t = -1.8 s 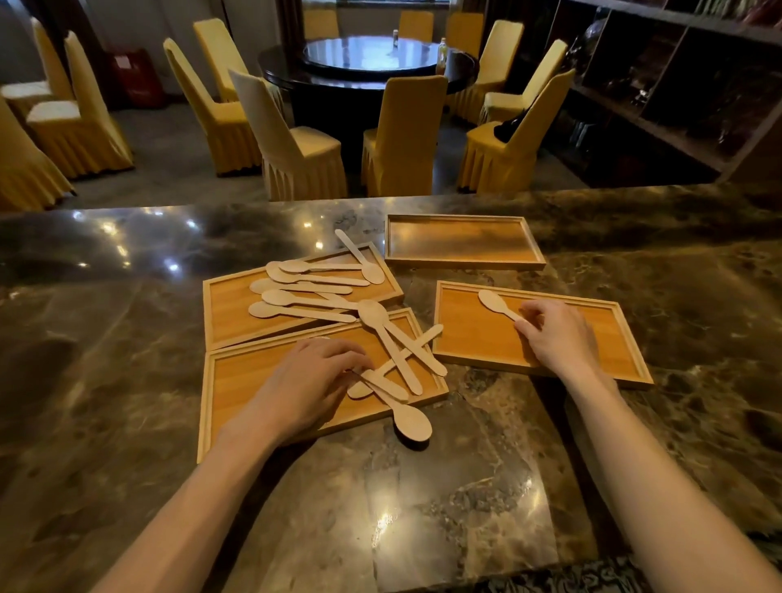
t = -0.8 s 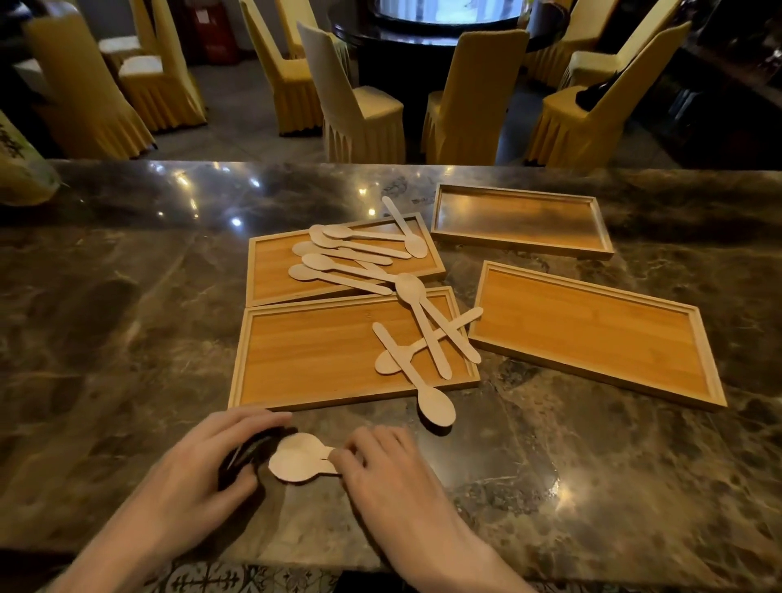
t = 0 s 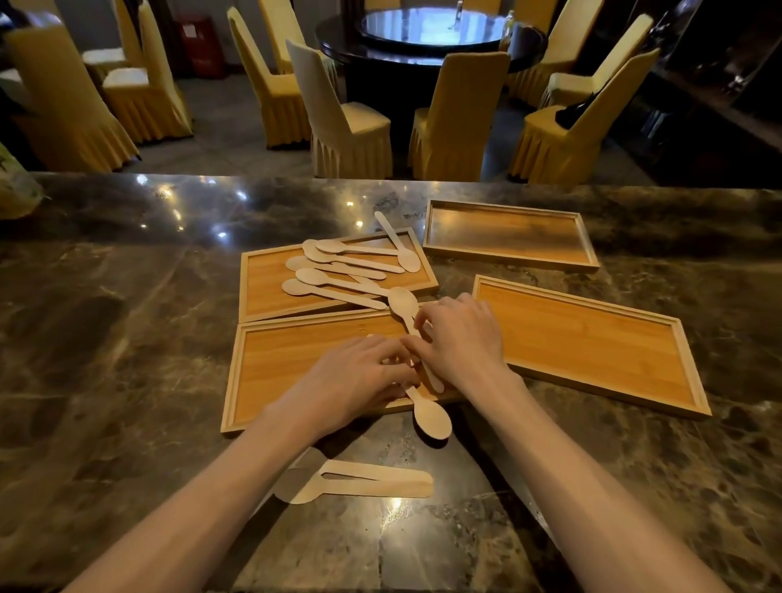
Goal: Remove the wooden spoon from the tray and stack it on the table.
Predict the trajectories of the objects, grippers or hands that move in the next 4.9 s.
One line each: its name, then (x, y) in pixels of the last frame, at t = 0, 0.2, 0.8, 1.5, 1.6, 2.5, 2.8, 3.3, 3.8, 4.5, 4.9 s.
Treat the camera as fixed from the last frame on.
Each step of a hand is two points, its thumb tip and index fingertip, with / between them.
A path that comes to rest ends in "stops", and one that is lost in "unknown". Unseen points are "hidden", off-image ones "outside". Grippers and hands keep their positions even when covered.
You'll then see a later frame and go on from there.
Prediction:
wooden spoon: (419, 403) (418, 396) (342, 476) (291, 488) stops
pair of wooden spoons: (411, 318) (408, 313) (345, 411) (353, 451) (353, 451) (353, 451) (353, 451) (353, 451) (353, 451) hidden hidden
wooden spoon: (417, 358) (417, 358) (417, 358) (417, 358) (411, 358) (404, 225) (387, 227) (380, 226) (346, 231) (310, 418) (318, 438)
wooden spoon: (397, 242) (397, 242) (397, 242) (397, 242) (397, 242) (397, 242) (396, 248) (381, 221) (334, 220) (293, 407) (301, 428)
pair of wooden spoons: (340, 289) (340, 289) (340, 289) (340, 289) (340, 289) (352, 293) (356, 293) (355, 291) (335, 370) (329, 476) (317, 481)
left hand: (396, 399)/(419, 375) (392, 389)/(412, 370) (324, 492)/(338, 469) (264, 400)/(270, 398) (279, 374)/(288, 361) (338, 291)/(351, 281) (342, 289)/(352, 277) (345, 285)/(355, 277) (306, 368)/(331, 356) (319, 484)/(334, 458) (293, 484)/(301, 475)
right hand: (399, 329)/(416, 319) (406, 323)/(414, 308) (360, 427)/(349, 402) (377, 403)/(364, 378) (414, 360)/(397, 334) (406, 246)/(410, 237) (390, 242)/(395, 239) (393, 242)/(398, 239) (365, 243)/(368, 238) (340, 411)/(333, 397) (343, 435)/(336, 421)

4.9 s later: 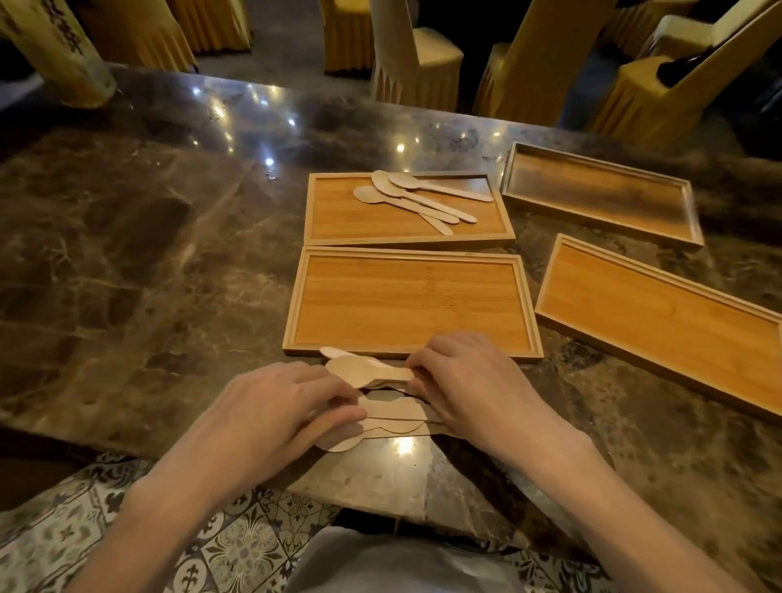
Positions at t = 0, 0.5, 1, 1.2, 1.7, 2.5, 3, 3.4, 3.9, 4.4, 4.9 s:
wooden spoon: (376, 372) (402, 384) (402, 384) (402, 384) (402, 384) (402, 384) hidden hidden hidden hidden hidden
wooden spoon: (360, 359) (384, 382) hidden hidden hidden hidden hidden hidden hidden hidden hidden
pair of wooden spoons: (404, 205) (404, 205) (421, 210) (426, 211) (425, 210) (394, 312) (407, 411) hidden hidden hidden hidden
pair of wooden spoons: (430, 192) (430, 192) (422, 186) (427, 188) (430, 170) (470, 233) (394, 366) hidden hidden hidden hidden
pile of wooden spoons: hidden hidden hidden hidden hidden hidden hidden (363, 409) (350, 409) (320, 409) (186, 355)
left hand: (365, 410)/(363, 402) (390, 244)/(396, 224) (409, 204)/(420, 193) (409, 209)/(427, 191) (416, 205)/(429, 191) (380, 327)/(395, 309) (393, 417)/(397, 400) (366, 439)/(331, 345) (350, 390)/(344, 355) (309, 388)/(304, 364) (142, 306)/(148, 300)
right hand: (406, 373)/(397, 359) (445, 225)/(447, 209) (427, 198)/(432, 187) (437, 192)/(438, 183) (446, 180)/(447, 182) (487, 266)/(482, 253) (417, 374)/(411, 368) (381, 453)/(394, 373) (330, 436)/(343, 365) (298, 437)/(316, 363) (140, 377)/(163, 310)

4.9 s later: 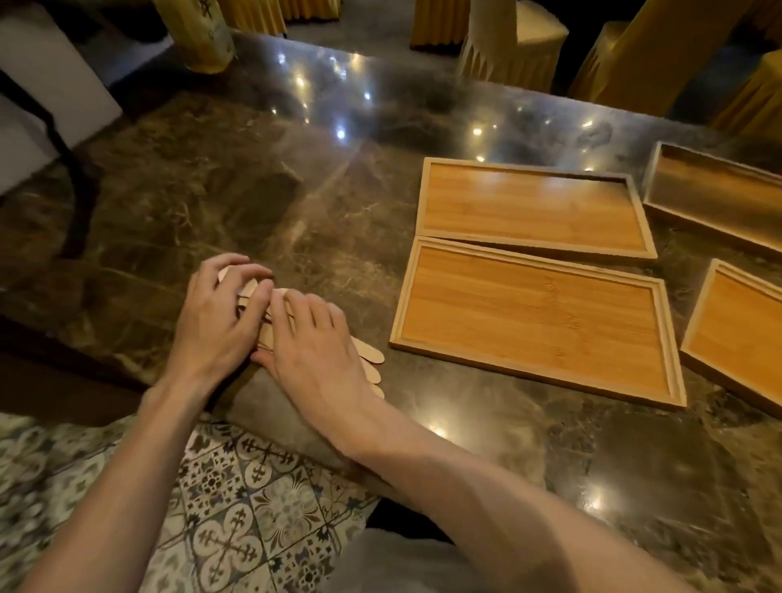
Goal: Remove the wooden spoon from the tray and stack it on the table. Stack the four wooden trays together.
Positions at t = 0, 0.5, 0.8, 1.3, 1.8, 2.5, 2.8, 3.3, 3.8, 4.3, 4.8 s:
wooden tray: (739, 336) (739, 336) (739, 336) (739, 336) outside (740, 272) (541, 278) (527, 322) (523, 311) (539, 328) (531, 333)
pile of wooden spoons: (279, 328) (279, 299) stops
left hand: (264, 282)/(264, 274) (282, 240)/(280, 223) (444, 285)/(449, 265) (710, 314)/(692, 288) (731, 305)/(703, 281) (597, 207)/(613, 166) (434, 234)/(430, 202) (425, 289)/(421, 254) (427, 274)/(420, 260) (462, 267)/(438, 253) (445, 189)/(425, 171)
right hand: (255, 352)/(281, 288) (271, 322)/(309, 254) (534, 340)/(549, 296) outside outside outside (694, 293)/(699, 278) (676, 333)/(678, 316) (669, 318)/(672, 311) (708, 312)/(720, 296) (638, 215)/(638, 223)

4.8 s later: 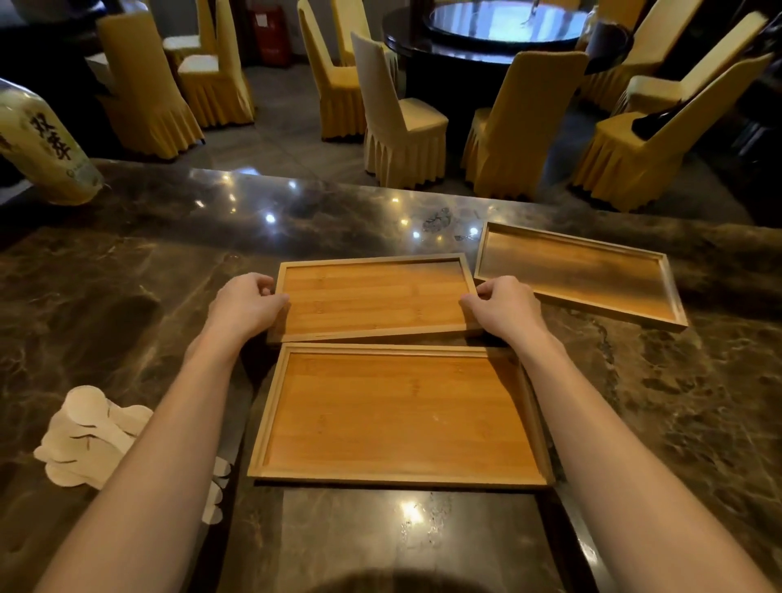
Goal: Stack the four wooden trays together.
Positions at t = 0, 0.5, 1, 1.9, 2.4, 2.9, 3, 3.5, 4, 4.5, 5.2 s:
wooden tray: (373, 297) (374, 297) (398, 308) (403, 402) (404, 426) stops
wooden tray: (578, 273) (578, 273) (578, 273) (578, 273) (578, 273) (566, 273) (566, 273) (565, 274) (526, 243) (414, 337) (402, 387)
left hand: (289, 294)/(274, 278) (285, 292)/(280, 282) (271, 296)/(263, 266) (274, 399)/(269, 363) (409, 271)/(411, 246) (490, 252)/(479, 251) (492, 257)/(482, 256) (489, 258)/(482, 248) (427, 229)/(425, 205) (278, 357)/(275, 321) (267, 408)/(261, 365)
right hand: (464, 291)/(471, 296) (468, 288)/(476, 286) (521, 307)/(531, 293) (532, 406)/(542, 386) (660, 300)/(657, 297) (687, 303)/(695, 304) (680, 299)/(690, 301) (678, 297)/(684, 297) (681, 276)/(693, 265) (559, 359)/(568, 341) (546, 420)/(552, 392)

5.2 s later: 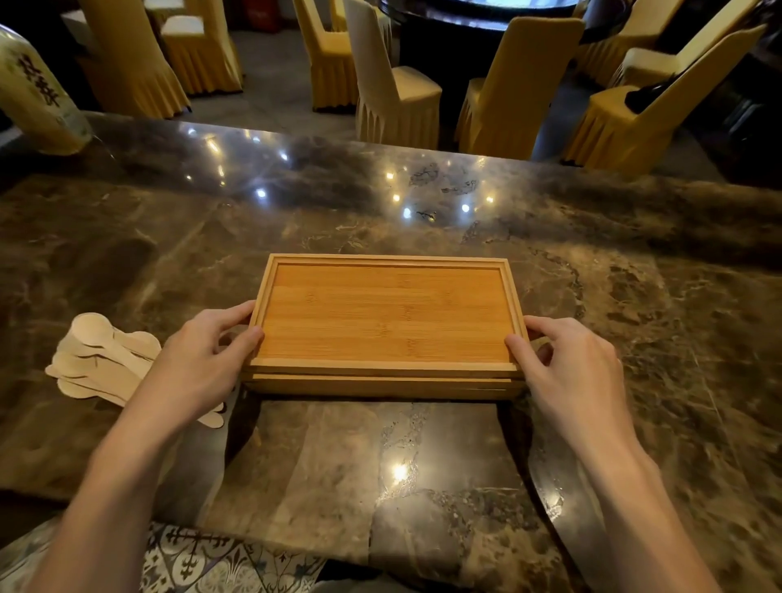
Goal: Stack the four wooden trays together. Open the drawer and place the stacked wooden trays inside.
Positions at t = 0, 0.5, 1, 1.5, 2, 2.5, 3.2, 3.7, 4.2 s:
white drawer: hidden hidden hidden (425, 584) (425, 584) (429, 574) outside outside outside
left hand: (261, 320)/(255, 287) (257, 321)/(253, 288) (263, 326)/(242, 279) (368, 465)/(382, 443) (393, 462)/(389, 433) (392, 457)/(394, 431) (391, 460)/(391, 432) (388, 462)/(388, 430) (267, 450)/(274, 421)
right hand: (512, 331)/(520, 311) (511, 334)/(524, 313) (513, 334)/(540, 308) (527, 475)/(507, 467) outside outside outside unknown

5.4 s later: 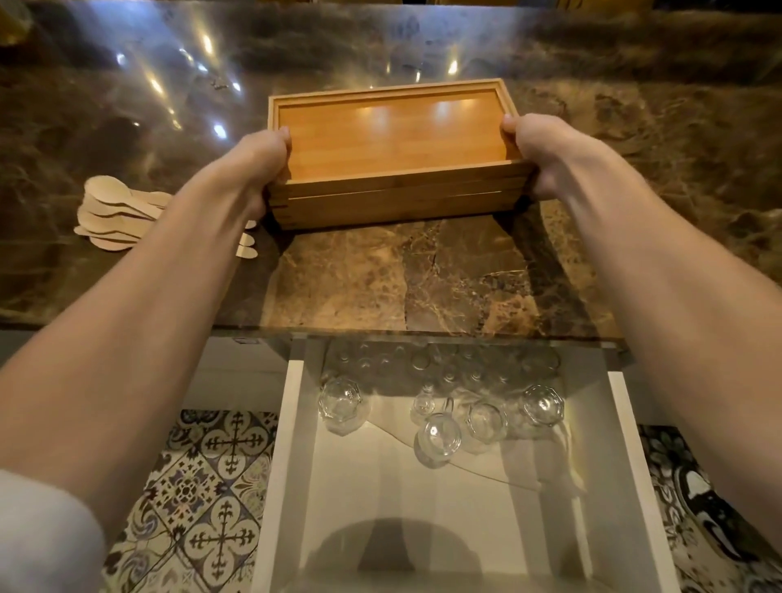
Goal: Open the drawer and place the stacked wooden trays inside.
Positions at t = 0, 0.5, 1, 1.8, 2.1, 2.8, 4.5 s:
wooden tray: (401, 207) (409, 203) (438, 358) hidden hidden hidden hidden
wooden tray: (401, 218) (408, 213) (438, 363) hidden hidden hidden hidden
wooden tray: (401, 196) (409, 193) (439, 351) hidden hidden hidden hidden
wooden tray: (395, 133) (402, 120) (440, 250) (460, 497) (456, 522) (450, 516) (441, 506)
left hand: (289, 129)/(298, 160) (267, 95)/(288, 124) (245, 221)/(278, 236) (314, 464)/(338, 472) (318, 494)/(340, 504) (338, 512)/(342, 513) (339, 502)/(347, 487)
right hand: (505, 118)/(492, 141) (544, 96)/(533, 124) (661, 234)/(607, 251) (602, 488)/(580, 506) (595, 499)/(578, 528) (565, 512)/(566, 503) (533, 500)/(544, 482)

